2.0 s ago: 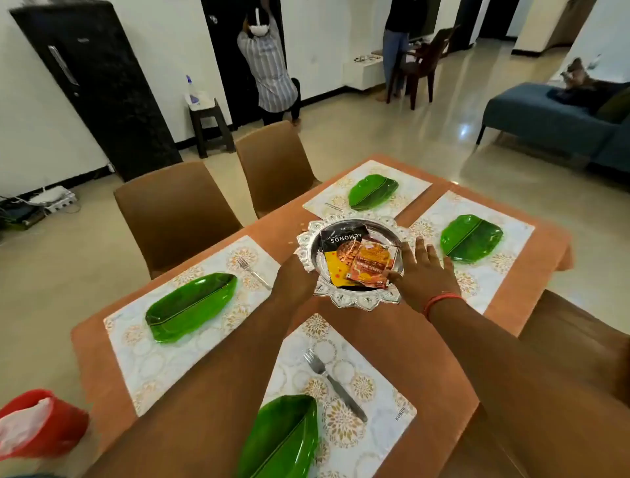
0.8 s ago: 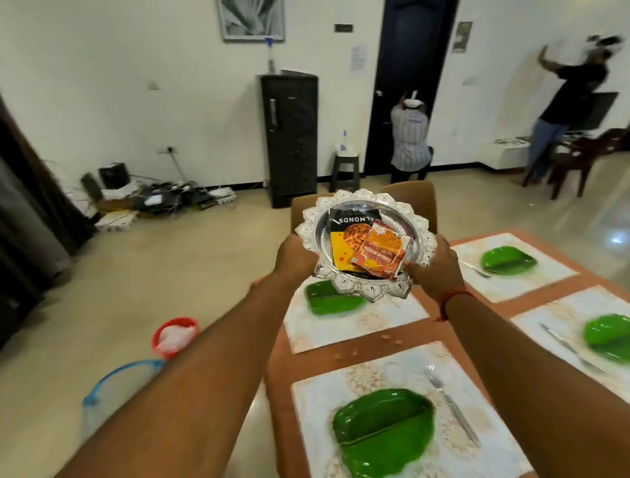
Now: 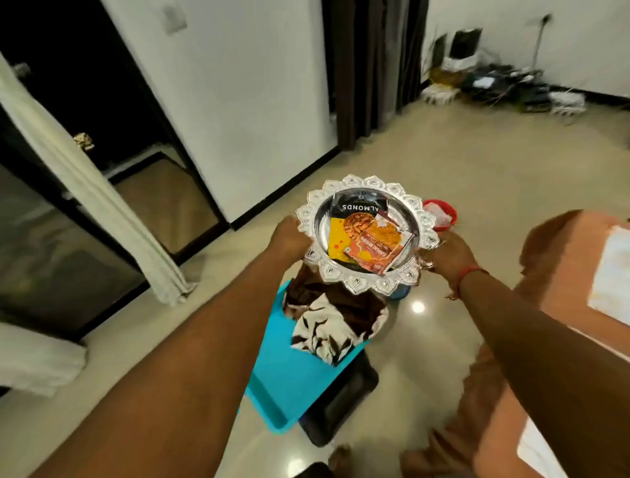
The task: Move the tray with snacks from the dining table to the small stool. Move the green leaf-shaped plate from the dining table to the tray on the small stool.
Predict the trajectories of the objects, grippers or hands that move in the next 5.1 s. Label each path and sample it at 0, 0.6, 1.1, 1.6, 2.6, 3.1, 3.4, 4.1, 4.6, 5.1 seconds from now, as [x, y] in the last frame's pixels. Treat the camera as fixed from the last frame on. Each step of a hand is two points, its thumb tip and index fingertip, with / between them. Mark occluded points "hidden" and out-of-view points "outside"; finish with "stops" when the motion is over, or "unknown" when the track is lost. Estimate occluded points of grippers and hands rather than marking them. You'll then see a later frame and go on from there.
silver pedestal tray with snack packets: [366, 233] [253, 320] [238, 338] [236, 340] [250, 325] hidden hidden hidden hidden hidden
green leaf-shaped plate: outside outside outside outside outside outside outside [629, 460] [626, 455] outside
left hand: [311, 244]/[313, 235] [214, 337]/[211, 329] [207, 359]/[206, 348] [209, 361]/[205, 353] [448, 331]/[450, 284] outside outside [618, 406]/[601, 388] [612, 397]/[613, 393] outside
right hand: [412, 255]/[417, 245] [311, 336]/[325, 328] [290, 360]/[304, 349] [286, 362]/[303, 353] [492, 333]/[546, 312] outside outside outside outside outside

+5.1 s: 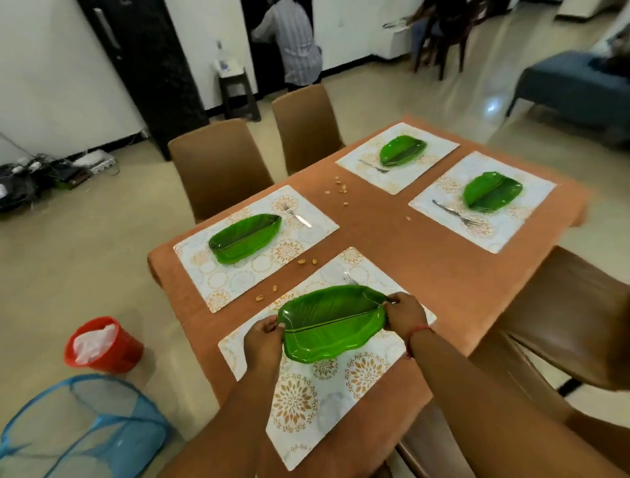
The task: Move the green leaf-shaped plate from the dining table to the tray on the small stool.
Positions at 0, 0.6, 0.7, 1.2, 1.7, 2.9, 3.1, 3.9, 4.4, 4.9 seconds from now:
green leaf-shaped plate: [332, 321] [542, 437] outside outside outside outside outside outside outside [568, 102]
left hand: [282, 328]/[278, 318] [468, 398]/[472, 367] [512, 418]/[523, 391] outside outside outside outside outside outside [563, 108]/[555, 106]
right hand: [386, 305]/[382, 304] outside outside unknown

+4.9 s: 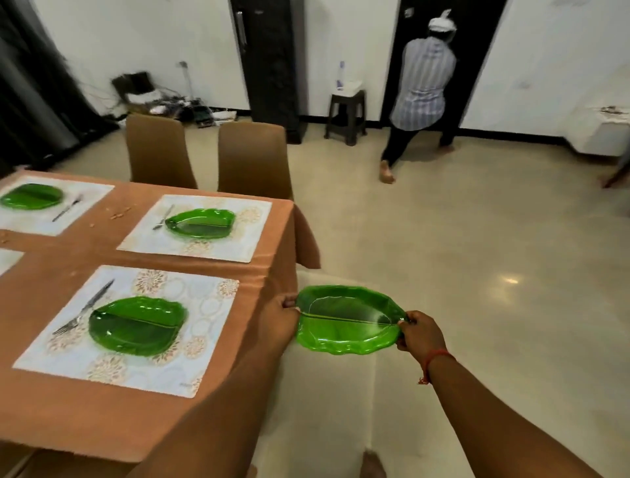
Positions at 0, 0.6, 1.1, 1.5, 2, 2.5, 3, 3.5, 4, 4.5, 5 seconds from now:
green leaf-shaped plate: [348, 319] [232, 280] [145, 290] [139, 318] [137, 323] [132, 310] [161, 244] [198, 216] [202, 220] [199, 215] [243, 183]
left hand: [298, 315]/[304, 304] [184, 275]/[187, 287] [137, 317]/[132, 319] [134, 341]/[132, 349] [137, 348]/[131, 353] [121, 329]/[119, 335] [153, 262]/[148, 259] [196, 227]/[192, 233] [201, 226]/[203, 229] [194, 223]/[189, 224] [231, 191]/[230, 191]
right hand: [403, 327]/[396, 326] [264, 258]/[258, 262] [166, 272]/[155, 272] [149, 296]/[141, 302] [149, 296]/[130, 301] [150, 288]/[140, 296] [178, 230]/[168, 233] [208, 207]/[200, 207] [211, 210]/[200, 212] [214, 206]/[201, 206] [261, 180]/[250, 176]

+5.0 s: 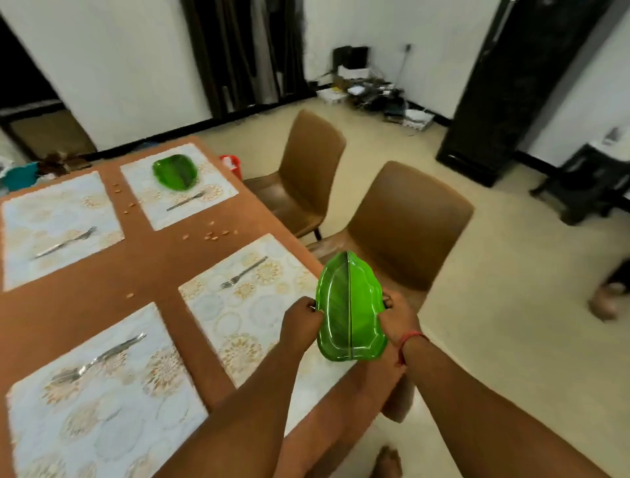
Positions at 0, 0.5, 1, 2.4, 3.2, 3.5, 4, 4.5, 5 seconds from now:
green leaf-shaped plate: [349, 307] [544, 309] outside [487, 124] [369, 87] [330, 81] [266, 76] [208, 94] [166, 130]
left hand: [321, 317]/[322, 312] [505, 307]/[505, 303] [598, 278]/[601, 275] [474, 128]/[474, 126] [363, 89]/[360, 92] [325, 85]/[324, 87] [263, 79]/[263, 76] [215, 97]/[213, 99] [179, 131]/[179, 134]
right hand: [379, 316]/[369, 296] [588, 328]/[576, 303] outside [504, 126]/[496, 119] [381, 86]/[372, 82] [339, 80]/[331, 74] [275, 78]/[264, 74] [208, 89]/[199, 90] [156, 124]/[148, 131]

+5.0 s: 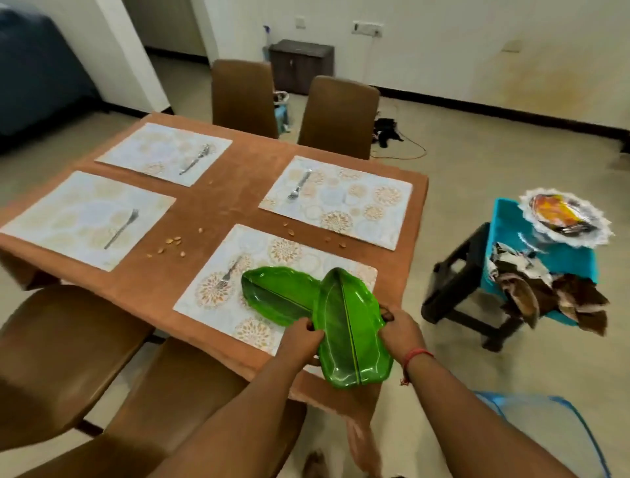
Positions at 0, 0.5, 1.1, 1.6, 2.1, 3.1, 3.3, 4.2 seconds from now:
green leaf-shaped plate: [349, 328] [293, 276] [289, 280] [306, 254] [443, 320] outside outside outside
left hand: [322, 336]/[322, 334] [276, 308]/[277, 310] [279, 313]/[277, 313] [285, 276]/[286, 279] [415, 306]/[413, 311] outside outside outside
right hand: [385, 333]/[372, 307] [309, 274]/[300, 264] [301, 279]/[294, 269] [329, 261]/[321, 249] [469, 351]/[475, 330] outside outside outside

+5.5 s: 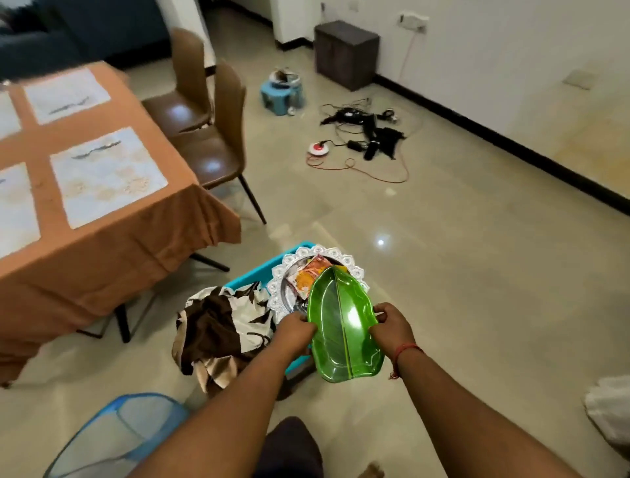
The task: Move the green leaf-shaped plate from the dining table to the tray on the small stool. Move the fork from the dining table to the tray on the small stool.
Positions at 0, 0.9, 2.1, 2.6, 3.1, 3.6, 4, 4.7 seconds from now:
green leaf-shaped plate: [343, 324] [308, 308] [313, 305] [281, 298] [281, 298] hidden hidden hidden
left hand: [314, 332]/[318, 330] [292, 289]/[289, 296] [293, 259]/[280, 259] [374, 181]/[350, 168] [386, 126]/[363, 118] [297, 94]/[274, 94] [223, 88]/[198, 101] [129, 127]/[104, 147]
right hand: [374, 334]/[368, 314] [325, 286]/[318, 279] [325, 258]/[322, 253] [376, 174]/[374, 156] [398, 115]/[389, 112] [303, 85]/[298, 83] [230, 83]/[217, 88] [132, 127]/[116, 127]

